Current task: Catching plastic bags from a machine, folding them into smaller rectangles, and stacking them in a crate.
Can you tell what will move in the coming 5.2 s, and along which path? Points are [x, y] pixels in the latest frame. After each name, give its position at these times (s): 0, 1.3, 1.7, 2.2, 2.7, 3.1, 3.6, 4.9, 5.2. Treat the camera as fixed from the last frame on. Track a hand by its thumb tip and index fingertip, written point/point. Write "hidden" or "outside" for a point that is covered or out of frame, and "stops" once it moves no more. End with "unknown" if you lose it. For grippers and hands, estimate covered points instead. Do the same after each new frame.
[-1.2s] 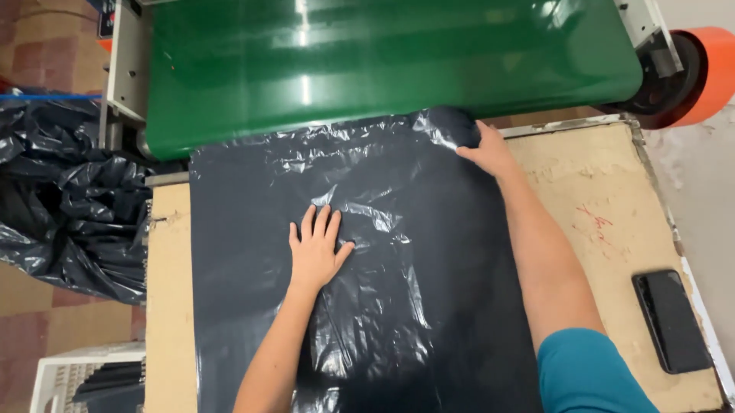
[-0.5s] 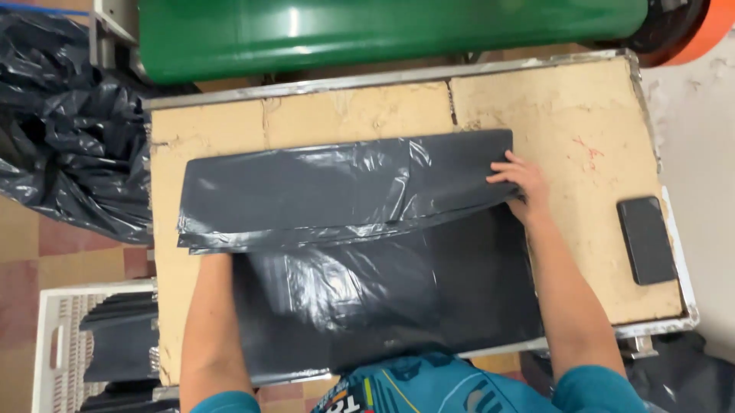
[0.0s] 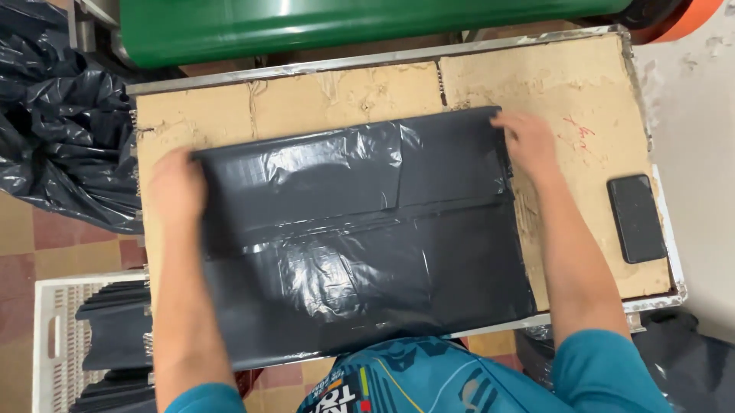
black plastic bag bundle: [362, 235] [358, 219] [363, 254] [359, 258] [361, 250] [364, 248] [372, 248] [440, 261] [439, 257]
left hand: [195, 165]/[189, 153] [182, 149]/[173, 142] [212, 308]/[206, 302] [289, 315]/[277, 283] [302, 269]/[267, 242] [293, 247]/[266, 214] [290, 320]/[291, 316] [362, 259]/[351, 264] [365, 256]/[351, 262]
right hand: [508, 129]/[492, 123] [481, 100]/[488, 97] [505, 265]/[504, 267] [406, 302]/[414, 272] [415, 248]/[440, 217] [425, 215]/[447, 181] [333, 330]/[323, 293] [494, 285]/[482, 279] [490, 266]/[515, 254]

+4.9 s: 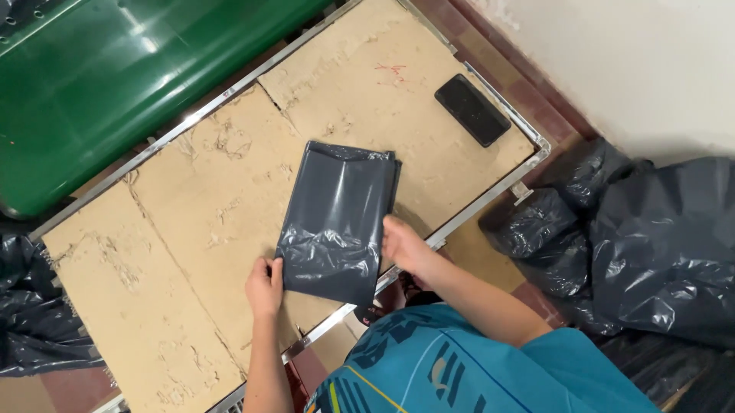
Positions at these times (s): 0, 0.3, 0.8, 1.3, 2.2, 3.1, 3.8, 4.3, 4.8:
black plastic bag bundle: [338, 224] [339, 223] [341, 222] [345, 235] outside outside outside stops
left hand: [278, 259]/[274, 268] [281, 256]/[275, 267] [288, 244]/[275, 262] [310, 209]/[298, 203] outside outside outside outside outside
right hand: [381, 218]/[374, 219] [378, 206]/[396, 185] [360, 253]/[349, 214] [368, 197]/[375, 151] outside outside outside outside [195, 372]/[185, 354]

